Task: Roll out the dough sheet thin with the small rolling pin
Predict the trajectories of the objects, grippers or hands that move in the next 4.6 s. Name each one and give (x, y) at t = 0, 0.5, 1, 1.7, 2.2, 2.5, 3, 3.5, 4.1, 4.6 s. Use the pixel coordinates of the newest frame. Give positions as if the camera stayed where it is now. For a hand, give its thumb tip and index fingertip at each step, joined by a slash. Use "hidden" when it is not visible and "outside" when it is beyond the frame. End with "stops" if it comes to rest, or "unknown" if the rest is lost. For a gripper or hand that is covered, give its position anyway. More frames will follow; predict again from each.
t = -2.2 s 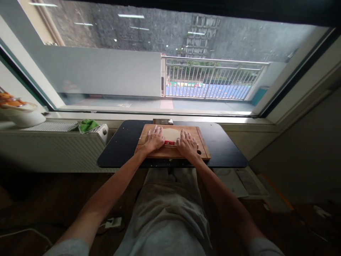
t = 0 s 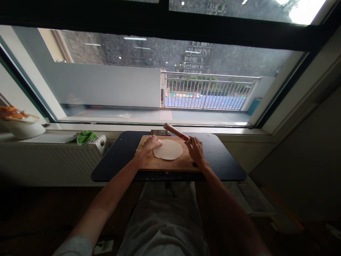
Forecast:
small wooden rolling pin with red label: (179, 134) (179, 134) (188, 129) (167, 142) (168, 145) (168, 145) (168, 148) (168, 155) (169, 150) (168, 153)
round flat dough sheet: hidden (168, 149) (169, 139) (168, 149) stops
right hand: (187, 141)/(186, 138) (186, 141)/(185, 138) (190, 139)/(190, 137) (176, 147)/(176, 144) (175, 137)/(174, 136) (175, 141)/(171, 136) (174, 147)/(172, 140) (175, 155)/(173, 146) (180, 140)/(178, 136) (181, 148)/(181, 139)

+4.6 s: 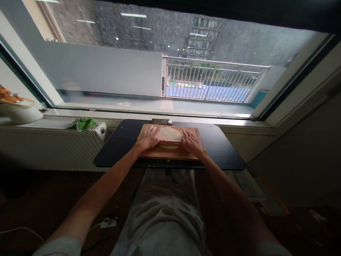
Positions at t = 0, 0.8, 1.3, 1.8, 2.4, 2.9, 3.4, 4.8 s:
small wooden rolling pin with red label: (169, 143) (169, 139) (168, 146) (170, 138) (169, 138) (170, 136) (170, 136) (173, 131)
left hand: (157, 137)/(160, 128) (156, 129)/(155, 121) (155, 137)/(157, 128) (157, 127)/(155, 120) (157, 129)/(157, 122) (158, 129)/(157, 124) (158, 130)/(157, 127) (164, 121)/(164, 120)
right hand: (183, 138)/(182, 129) (181, 133)/(182, 125) (181, 141)/(184, 132) (181, 128)/(180, 123) (179, 132)/(182, 126) (179, 122)/(179, 119) (177, 125)/(177, 122) (183, 117)/(183, 121)

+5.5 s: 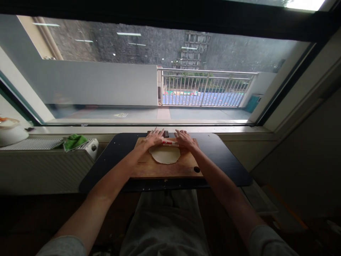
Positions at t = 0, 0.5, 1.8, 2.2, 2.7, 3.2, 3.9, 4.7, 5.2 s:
small wooden rolling pin with red label: (169, 144) (167, 153) (165, 144) (166, 155) (166, 152) (164, 143) (164, 141) stops
left hand: (163, 138)/(164, 129) (159, 153)/(160, 144) (161, 139)/(161, 132) (152, 161)/(163, 152) (151, 153)/(158, 148) (152, 143)/(154, 143) (155, 141)/(154, 142) (160, 141)/(159, 138) (159, 138)/(160, 136)
right hand: (175, 132)/(175, 131) (173, 150)/(174, 138) (168, 140)/(165, 133) (174, 158)/(166, 150) (177, 151)/(171, 151) (175, 140)/(173, 144) (173, 140)/(171, 141) (172, 140)/(170, 136) (173, 138)/(170, 133)

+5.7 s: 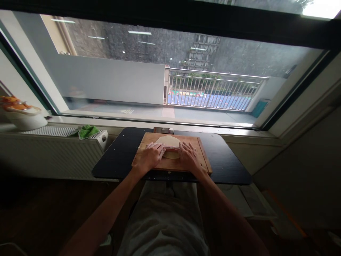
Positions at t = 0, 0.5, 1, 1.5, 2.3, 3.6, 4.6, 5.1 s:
small wooden rolling pin with red label: (171, 149) (170, 147) (168, 138) (168, 148) (168, 151) (168, 142) (169, 148) (170, 154)
left hand: (165, 149)/(166, 146) (158, 147)/(166, 143) (161, 136)/(164, 134) (160, 149)/(163, 145) (155, 150)/(162, 147) (164, 138)/(164, 137) (167, 142)/(168, 140) (168, 156)/(169, 152)
right hand: (180, 149)/(177, 141) (182, 150)/(176, 140) (175, 137)/(173, 134) (177, 148)/(173, 145) (180, 154)/(172, 146) (170, 139)/(170, 140) (172, 141)/(170, 141) (172, 153)/(169, 150)

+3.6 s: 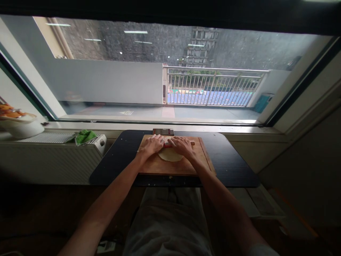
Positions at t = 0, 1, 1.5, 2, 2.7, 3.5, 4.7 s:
small wooden rolling pin with red label: (168, 144) (170, 150) (171, 157) (171, 152) (172, 153) (171, 146) (171, 142)
left hand: (164, 140)/(165, 139) (168, 144)/(168, 141) (169, 159)/(170, 154) (163, 147)/(163, 146) (167, 155)/(169, 148) (167, 141)/(166, 139) (164, 132)/(163, 132)
right hand: (170, 141)/(170, 141) (173, 143)/(170, 143) (173, 156)/(170, 153) (180, 147)/(176, 142) (176, 149)/(174, 149) (177, 144)/(174, 138) (175, 130)/(178, 127)

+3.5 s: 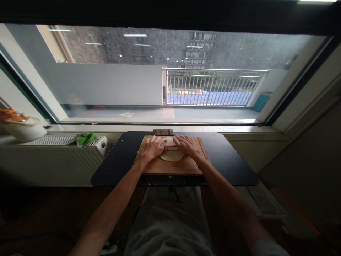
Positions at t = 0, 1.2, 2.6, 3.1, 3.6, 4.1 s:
left hand: (166, 142)/(165, 140) (163, 133)/(162, 133) (162, 136)/(161, 131) (163, 141)/(164, 136) (165, 154)/(168, 147) (166, 137)/(166, 131)
right hand: (176, 145)/(173, 139) (174, 131)/(177, 128) (178, 140)/(176, 134) (181, 140)/(181, 134) (182, 151)/(184, 144) (182, 137)/(182, 133)

